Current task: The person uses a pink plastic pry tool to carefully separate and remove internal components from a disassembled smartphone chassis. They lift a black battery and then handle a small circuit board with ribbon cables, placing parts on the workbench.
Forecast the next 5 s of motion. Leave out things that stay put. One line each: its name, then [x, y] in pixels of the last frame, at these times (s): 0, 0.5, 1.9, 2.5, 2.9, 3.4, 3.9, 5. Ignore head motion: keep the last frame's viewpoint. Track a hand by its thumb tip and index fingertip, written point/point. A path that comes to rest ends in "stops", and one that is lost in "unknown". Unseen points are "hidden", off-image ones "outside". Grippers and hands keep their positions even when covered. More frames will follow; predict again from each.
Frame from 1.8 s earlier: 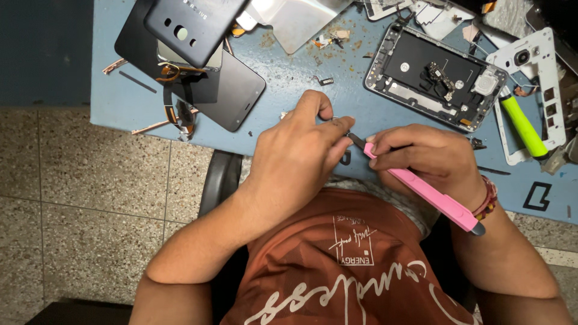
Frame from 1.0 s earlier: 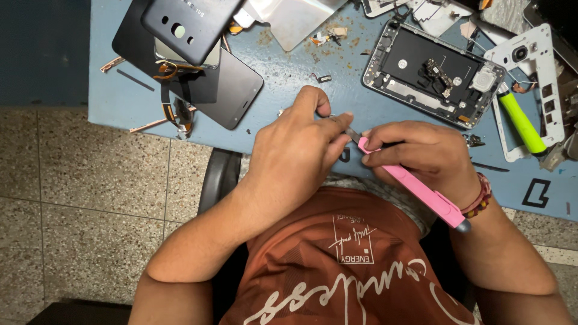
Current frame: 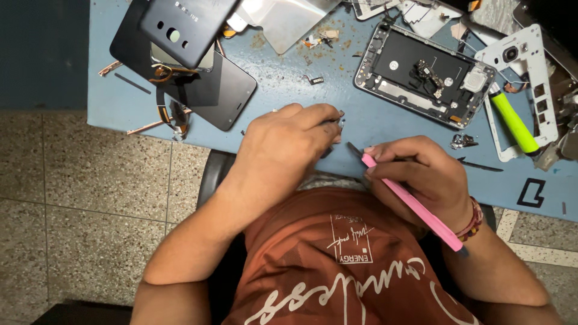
pink utility knife: [409, 199] [390, 198] [418, 182] [417, 181] [418, 179] [409, 188] [405, 195] [405, 193]
left hand: [333, 141]/[336, 131] [330, 149]/[333, 135] [335, 164]/[341, 140] [338, 147]/[342, 131] [339, 147]/[342, 128] [334, 145]/[351, 125] [333, 149]/[351, 126] [337, 158]/[340, 143]
right hand: [369, 177]/[370, 171] [364, 181]/[359, 175] [368, 163]/[378, 151] [368, 161]/[379, 150] [369, 159]/[381, 149] [368, 167]/[373, 160] [371, 180]/[369, 171] [373, 179]/[371, 168]

